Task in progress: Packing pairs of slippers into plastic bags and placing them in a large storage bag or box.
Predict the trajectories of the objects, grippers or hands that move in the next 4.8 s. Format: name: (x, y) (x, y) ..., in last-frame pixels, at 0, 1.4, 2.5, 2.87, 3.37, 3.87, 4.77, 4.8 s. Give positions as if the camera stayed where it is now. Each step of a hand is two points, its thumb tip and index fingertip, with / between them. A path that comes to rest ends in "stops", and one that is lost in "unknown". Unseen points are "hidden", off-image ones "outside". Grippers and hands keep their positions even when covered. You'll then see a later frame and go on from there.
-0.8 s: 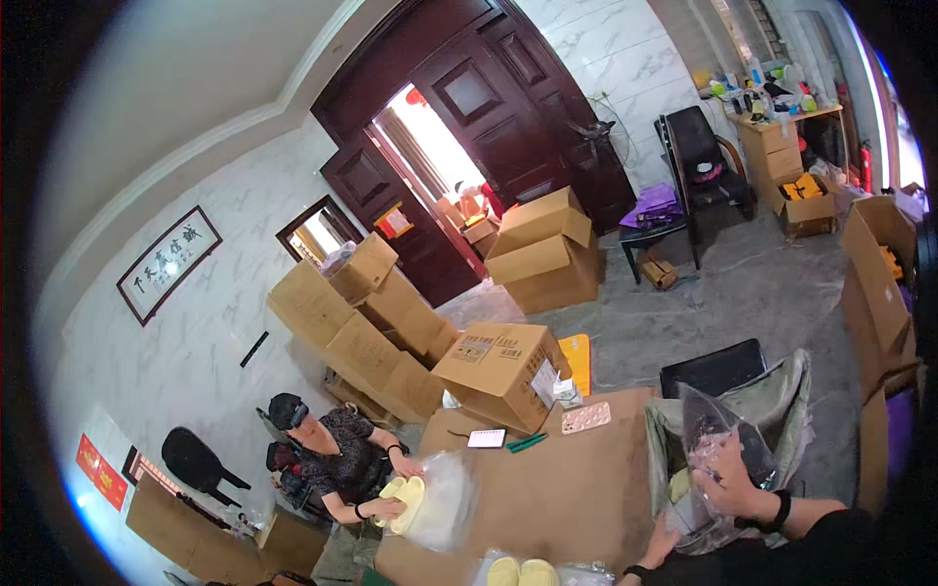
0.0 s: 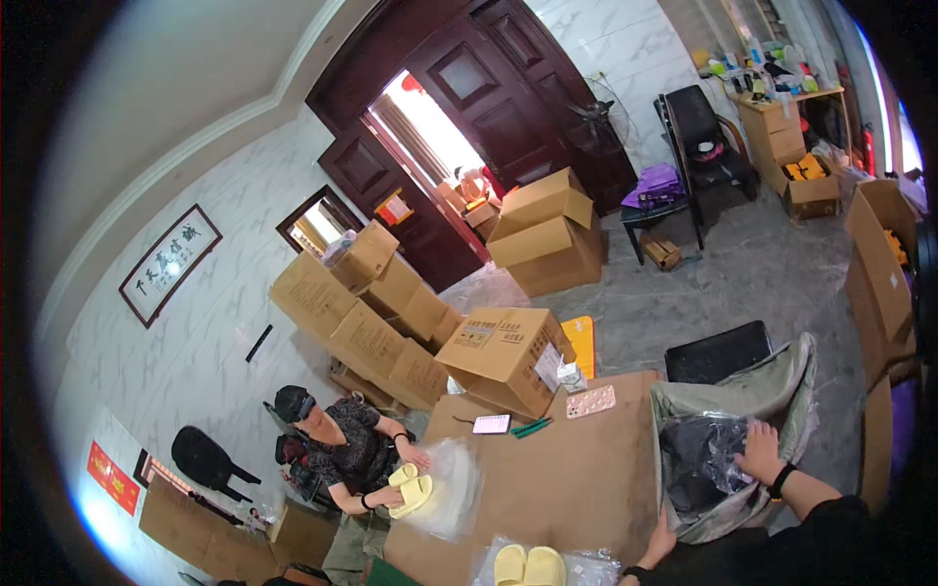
black slippers in clear plastic bag: (709, 453) (713, 482) (725, 483) stops
large gray-green woven sack: (730, 437) (726, 442) (735, 454) (735, 458) (733, 459) (720, 456) (729, 450) (728, 450)
left hand: (670, 528)/(660, 502) (679, 533)/(685, 525) (668, 523)/(673, 521) (696, 509)/(683, 508) (700, 513)/(695, 508) (700, 527)/(687, 523) (689, 552)/(685, 548) (692, 552)/(688, 548)
right hand: (736, 456)/(748, 431) (722, 505)/(732, 476) (811, 340)/(813, 342) (795, 408)/(789, 409) (686, 383)/(697, 386) (661, 374)/(665, 384) (664, 398)/(663, 396) (666, 406)/(667, 404)

